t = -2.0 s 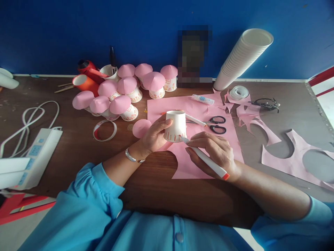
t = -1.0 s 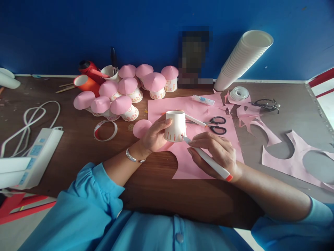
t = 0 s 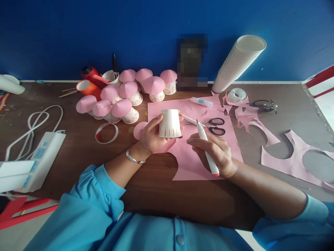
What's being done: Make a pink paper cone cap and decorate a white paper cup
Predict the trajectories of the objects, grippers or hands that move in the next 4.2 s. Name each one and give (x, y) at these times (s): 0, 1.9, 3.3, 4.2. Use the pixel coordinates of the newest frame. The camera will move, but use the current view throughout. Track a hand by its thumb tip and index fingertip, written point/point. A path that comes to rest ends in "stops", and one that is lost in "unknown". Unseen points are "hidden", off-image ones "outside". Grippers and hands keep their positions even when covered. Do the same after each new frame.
white marker with red end: (208, 148) (196, 145) (190, 118) (206, 137)
right hand: (193, 147)/(187, 143) (179, 148)/(180, 133) (172, 134)/(180, 113) (194, 132)/(186, 124)

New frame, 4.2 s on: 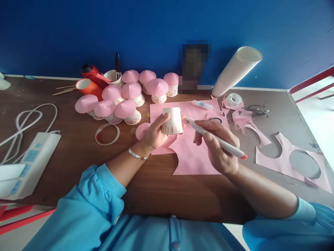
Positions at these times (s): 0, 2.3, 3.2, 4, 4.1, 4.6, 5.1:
white marker with red end: (215, 139) (208, 132) (204, 150) stops
left hand: (170, 112)/(181, 113) (175, 115)/(184, 119) (176, 116)/(180, 118) (177, 116)/(181, 117) stops
right hand: (203, 134)/(195, 126) (193, 129)/(193, 131) (188, 143)/(186, 143) (188, 139)/(187, 140) stops

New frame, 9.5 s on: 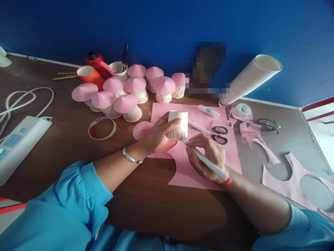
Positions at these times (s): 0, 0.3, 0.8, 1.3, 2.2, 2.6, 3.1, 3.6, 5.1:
white marker with red end: (207, 162) (207, 159) (206, 158) (199, 166) (199, 164) (198, 164) (199, 164) (199, 165) (204, 163)

